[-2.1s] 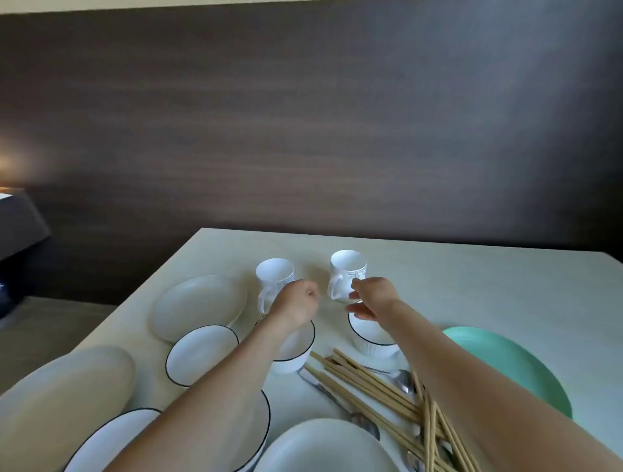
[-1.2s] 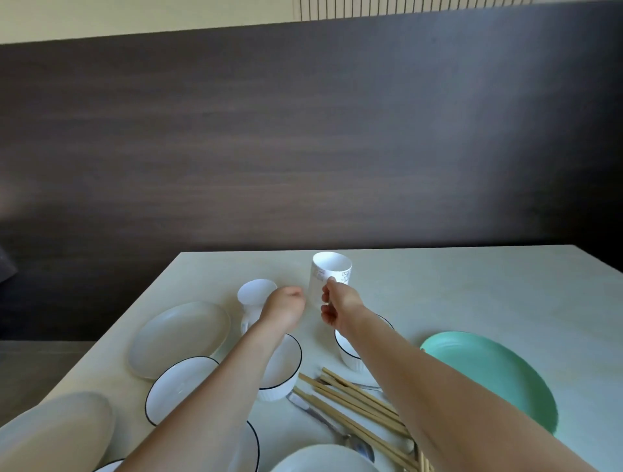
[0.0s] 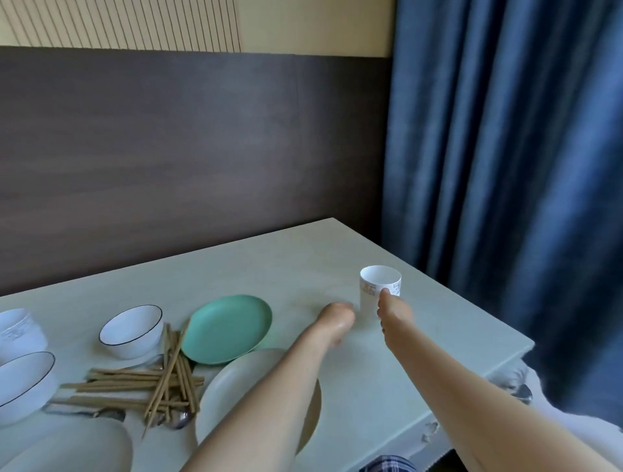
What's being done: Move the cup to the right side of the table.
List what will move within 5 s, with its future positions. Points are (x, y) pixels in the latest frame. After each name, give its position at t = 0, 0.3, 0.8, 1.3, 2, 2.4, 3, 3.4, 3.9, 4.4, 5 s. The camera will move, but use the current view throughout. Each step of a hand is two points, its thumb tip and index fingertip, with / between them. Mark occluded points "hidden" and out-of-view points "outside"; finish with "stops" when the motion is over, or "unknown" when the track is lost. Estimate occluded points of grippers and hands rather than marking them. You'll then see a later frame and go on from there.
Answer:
white patterned mug: (380, 291) (412, 300) (417, 300) stops
white patterned mug: (18, 336) (18, 336) (18, 336) (18, 336) (18, 336) (18, 336) (26, 328) (29, 315) (111, 270) (264, 277) (365, 310)
left hand: (347, 317)/(363, 315) (362, 341)/(359, 340) (350, 342)/(347, 348) (220, 317)/(227, 330) outside outside outside/(6, 350) outside (64, 289)/(80, 286) (209, 302)/(220, 307) (326, 345)/(327, 345)
right hand: (384, 292)/(376, 304) (417, 303)/(407, 307) (422, 307)/(418, 318) (304, 265)/(311, 260) (48, 346)/(33, 351) (3, 345)/outside (8, 342)/outside (27, 302)/(10, 319) (110, 249)/(102, 266) (274, 268)/(264, 281) (374, 310)/(360, 318)

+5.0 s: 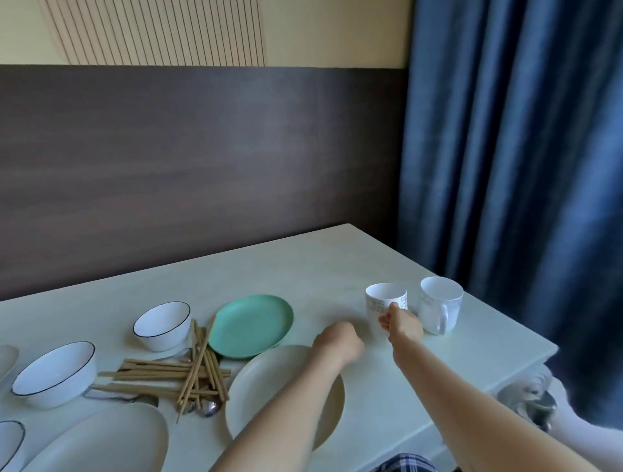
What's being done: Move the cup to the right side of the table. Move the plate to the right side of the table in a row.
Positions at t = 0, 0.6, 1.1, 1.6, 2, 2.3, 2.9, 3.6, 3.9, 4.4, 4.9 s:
white patterned mug: (386, 308) (395, 311) stops
green plate: (251, 326) (251, 326) (251, 326) (251, 326) (251, 326) (250, 326) (264, 283) (303, 220) (340, 240) (364, 260) (366, 257)
pair of wooden chopsticks: (196, 368) (196, 368) (196, 368) (196, 368) (193, 354) (179, 362) (168, 366) stops
left hand: (349, 341)/(348, 342) (356, 349)/(353, 352) (288, 338)/(288, 340) (210, 361)/(216, 363) (185, 368)/(191, 363) (163, 376)/(168, 372) (226, 314)/(225, 321) (268, 249)/(270, 243) (299, 270)/(308, 272) (304, 303)/(304, 302) (302, 304)/(303, 305)
right hand: (395, 309)/(381, 316) (401, 322)/(389, 327) (387, 315)/(407, 307) (297, 329)/(295, 333) (287, 325)/(284, 329) (287, 331)/(285, 333) (300, 284)/(302, 276) (330, 251)/(325, 245) (344, 262)/(341, 260) (357, 275)/(362, 278) (353, 266)/(357, 271)

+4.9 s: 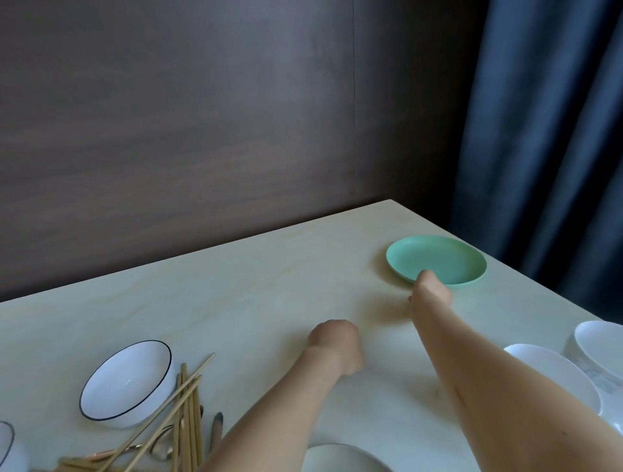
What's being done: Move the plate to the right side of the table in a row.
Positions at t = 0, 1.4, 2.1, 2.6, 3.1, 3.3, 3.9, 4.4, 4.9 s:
beige plate: (346, 460) outside (336, 442) (296, 287) (311, 281) (323, 279) (347, 282) stops
left hand: (345, 341)/(345, 338) outside outside (220, 359)/(223, 368) (263, 324)/(267, 314) (284, 324)/(283, 310) (318, 314)/(321, 306) (319, 314)/(326, 301) (117, 371)/(117, 372)
right hand: (420, 278)/(423, 283) outside (432, 458)/(421, 469) (365, 342)/(356, 339) (358, 318)/(344, 315) (360, 313)/(349, 311) (374, 305)/(362, 312) (380, 301)/(371, 315) (229, 365)/(229, 374)

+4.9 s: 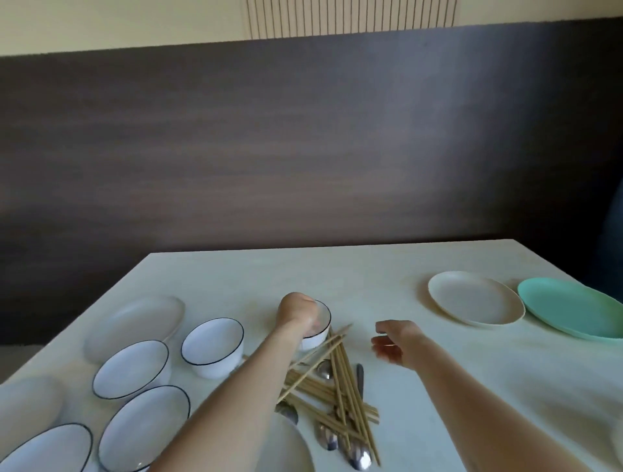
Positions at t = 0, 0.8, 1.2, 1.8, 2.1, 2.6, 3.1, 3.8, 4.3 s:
beige plate: (282, 448) (282, 448) (282, 448) (286, 453) (319, 403) (343, 248) (371, 257) (381, 300) (384, 297)
left hand: (309, 308)/(317, 307) (195, 339)/(191, 335) (211, 350)/(219, 354) (207, 401)/(213, 400) (219, 373)/(220, 384) (269, 300)/(264, 295) (337, 286)/(342, 282) (356, 308)/(358, 305) (357, 309)/(359, 306)
right hand: (375, 330)/(376, 336) (323, 348)/(316, 346) (293, 404)/(306, 417) (325, 455)/(323, 466) (339, 386)/(340, 389) (395, 273)/(391, 272) (401, 293)/(401, 287) (405, 317)/(404, 315) (408, 312)/(406, 317)

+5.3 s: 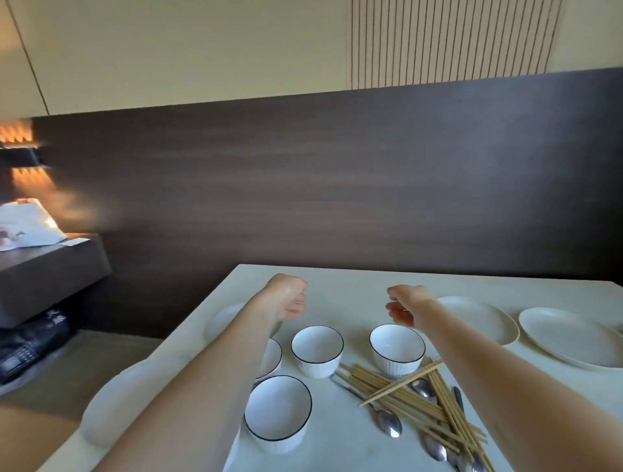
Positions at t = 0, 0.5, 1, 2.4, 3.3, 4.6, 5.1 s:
beige plate: (232, 322) (232, 322) (250, 327) (351, 250) (384, 305) (387, 309) (387, 309)
left hand: (302, 289)/(301, 289) (215, 312)/(217, 314) (210, 330)/(214, 331) (310, 265)/(317, 265) (356, 319)/(360, 315) (303, 293)/(307, 293) (175, 329)/(173, 329)
right hand: (389, 296)/(391, 302) (298, 303)/(296, 308) (285, 310)/(282, 311) (375, 278)/(375, 273) (414, 324)/(412, 325) (379, 273)/(374, 275) (265, 292)/(261, 295)

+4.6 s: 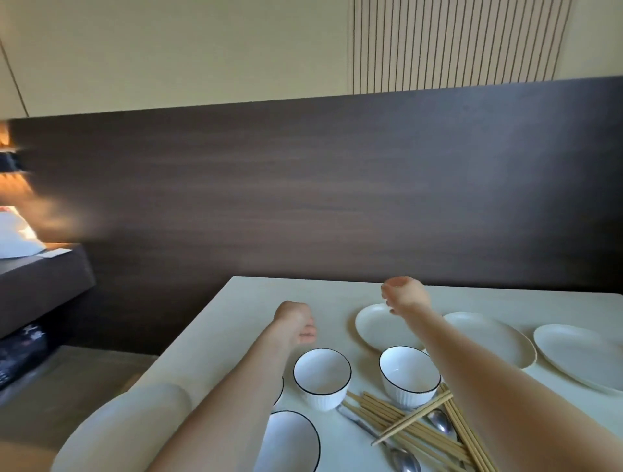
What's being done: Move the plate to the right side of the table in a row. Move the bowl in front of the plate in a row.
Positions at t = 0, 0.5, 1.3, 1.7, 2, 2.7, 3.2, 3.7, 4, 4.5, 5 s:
beige plate: (122, 431) (122, 431) (144, 435) (142, 393) (190, 322) (296, 277) (309, 318) (315, 323) stops
left hand: (307, 315)/(311, 316) (163, 362)/(159, 364) (87, 469)/outside (101, 434)/(95, 435) (150, 368)/(152, 360) (258, 302)/(256, 293) (278, 324)/(280, 321) (291, 324)/(290, 327) (291, 323)/(289, 329) (360, 339)/(363, 342) (385, 381)/(384, 374)
right hand: (389, 293)/(384, 295) (265, 317)/(261, 320) (213, 385)/(209, 382) (227, 371)/(224, 375) (246, 320)/(255, 335) (337, 297)/(328, 300) (342, 337)/(335, 337) (345, 345)/(341, 340) (357, 333)/(352, 333) (441, 352)/(437, 354) (444, 378)/(431, 374)

